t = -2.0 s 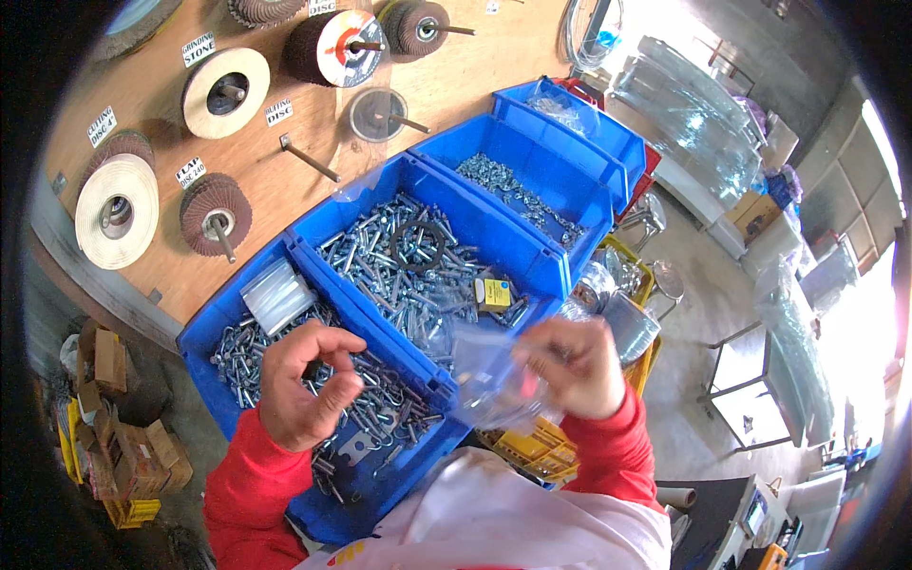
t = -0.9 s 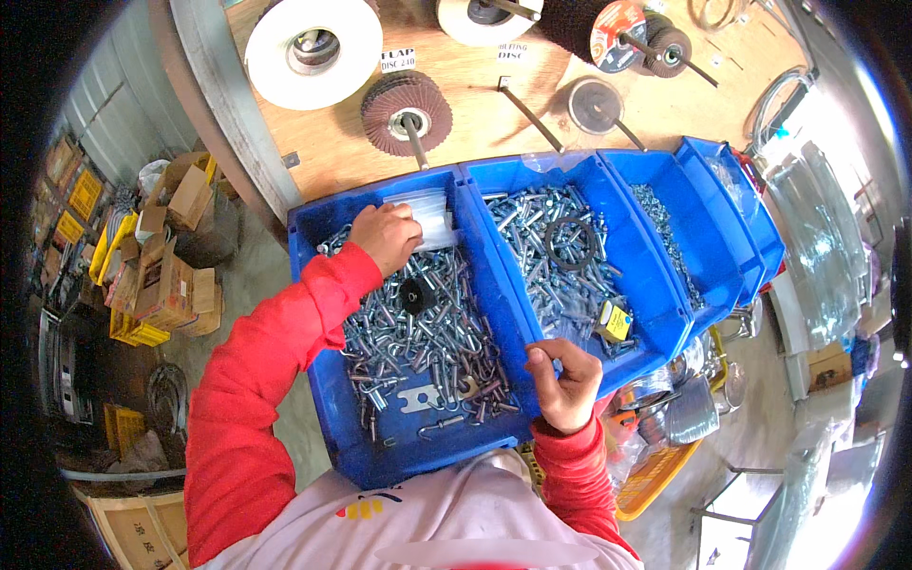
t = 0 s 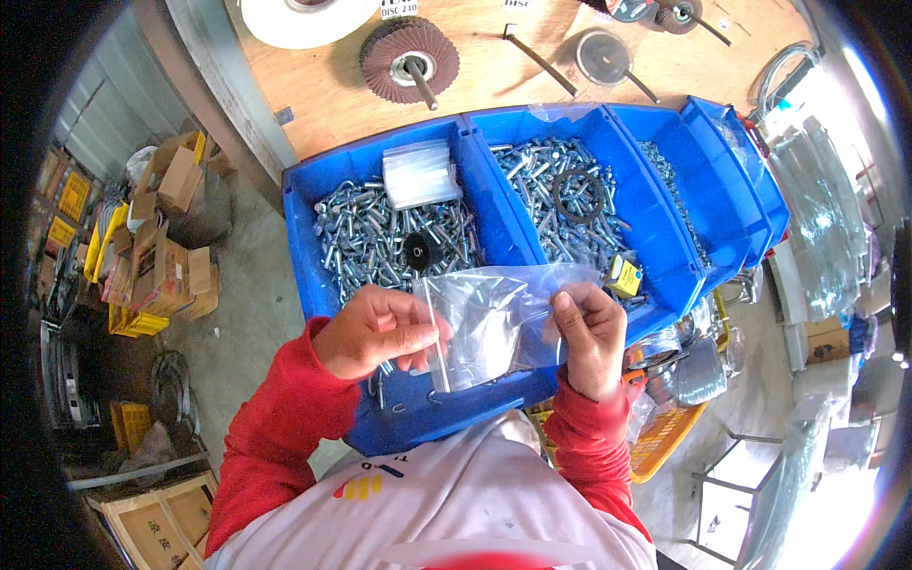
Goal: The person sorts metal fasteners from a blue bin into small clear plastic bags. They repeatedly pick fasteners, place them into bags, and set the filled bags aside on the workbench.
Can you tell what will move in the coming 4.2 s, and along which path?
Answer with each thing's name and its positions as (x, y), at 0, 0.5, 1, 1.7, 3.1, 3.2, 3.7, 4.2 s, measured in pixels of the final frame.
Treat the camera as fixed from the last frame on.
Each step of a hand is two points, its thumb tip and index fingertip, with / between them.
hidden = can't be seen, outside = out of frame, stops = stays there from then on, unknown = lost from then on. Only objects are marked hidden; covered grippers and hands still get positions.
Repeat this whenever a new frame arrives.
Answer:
small clear zip bag: (499, 322) (434, 345) (451, 344) (455, 347) (452, 338) (442, 329) (464, 268) (447, 276)
left hand: (437, 327)/(444, 336) (458, 383)/(438, 389) (462, 403)/(445, 395) (447, 389)/(434, 382) (414, 328)/(416, 329) (408, 316)/(413, 317) (434, 271)/(452, 237) (414, 278)/(434, 258)
right hand: (556, 297)/(549, 307) (474, 388)/(491, 385) (464, 390)/(472, 389) (446, 382)/(459, 385) (459, 363)/(468, 377) (462, 358)/(468, 371) (457, 316)/(461, 320) (448, 351)/(469, 347)

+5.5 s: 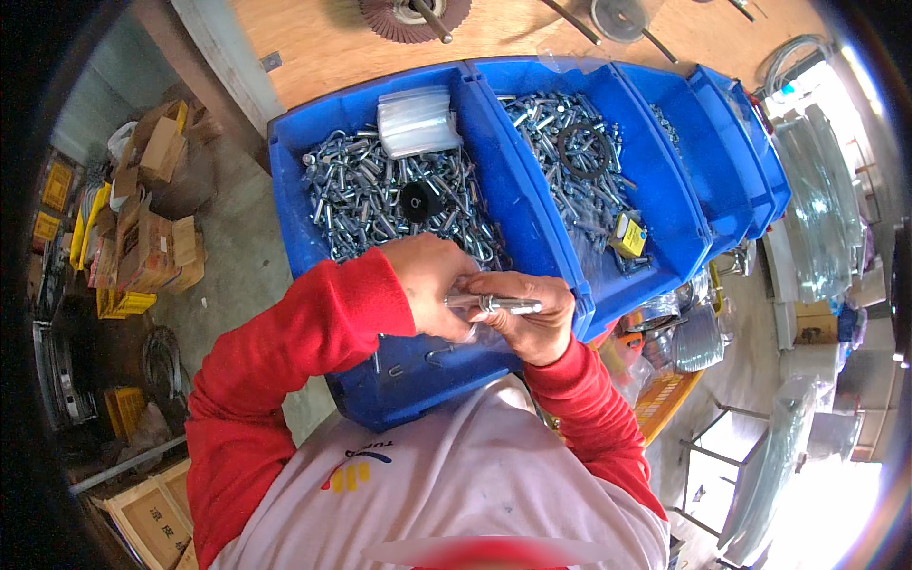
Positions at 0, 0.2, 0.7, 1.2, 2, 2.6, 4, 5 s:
small clear zip bag: (480, 325) (465, 306) (461, 313) (475, 316) (472, 305) (476, 304) (480, 282) (456, 285)
bunch of metal hook bolts: (493, 304) (480, 303) (455, 312) hidden hidden hidden hidden hidden
left hand: (465, 339)/(462, 301) (454, 335)/(447, 296) (452, 336)/(457, 299) (446, 304)/(472, 296) (443, 294)/(477, 281) (453, 297)/(477, 284) (466, 282)/(470, 260) (445, 276)/(440, 259)
right hand: (474, 319)/(470, 288) (481, 313)/(474, 291) (478, 336)/(488, 307) (597, 259)/(599, 256) (539, 214)/(531, 196) (561, 212)/(558, 203) (589, 283)/(590, 273) (701, 211)/(689, 202)

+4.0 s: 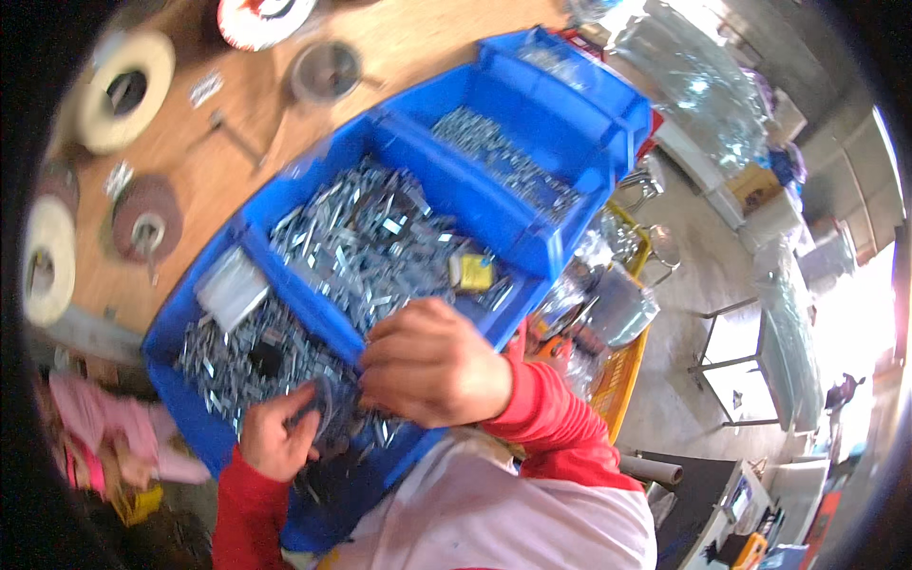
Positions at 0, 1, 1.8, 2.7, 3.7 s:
small clear zip bag: (332, 410) (327, 414) (322, 410) (352, 411) (337, 387)
handful of small metal nuts: hidden (541, 203) (562, 199) (354, 404) hidden
left hand: (315, 419)/(317, 394) (308, 415)/(305, 397) (304, 419)/(300, 400) (346, 428)/(348, 396) (314, 406)/(337, 370)
right hand: (394, 385)/(387, 377) (551, 186)/(537, 183) (567, 194)/(557, 178) (346, 403)/(307, 390) (423, 431)/(419, 427)

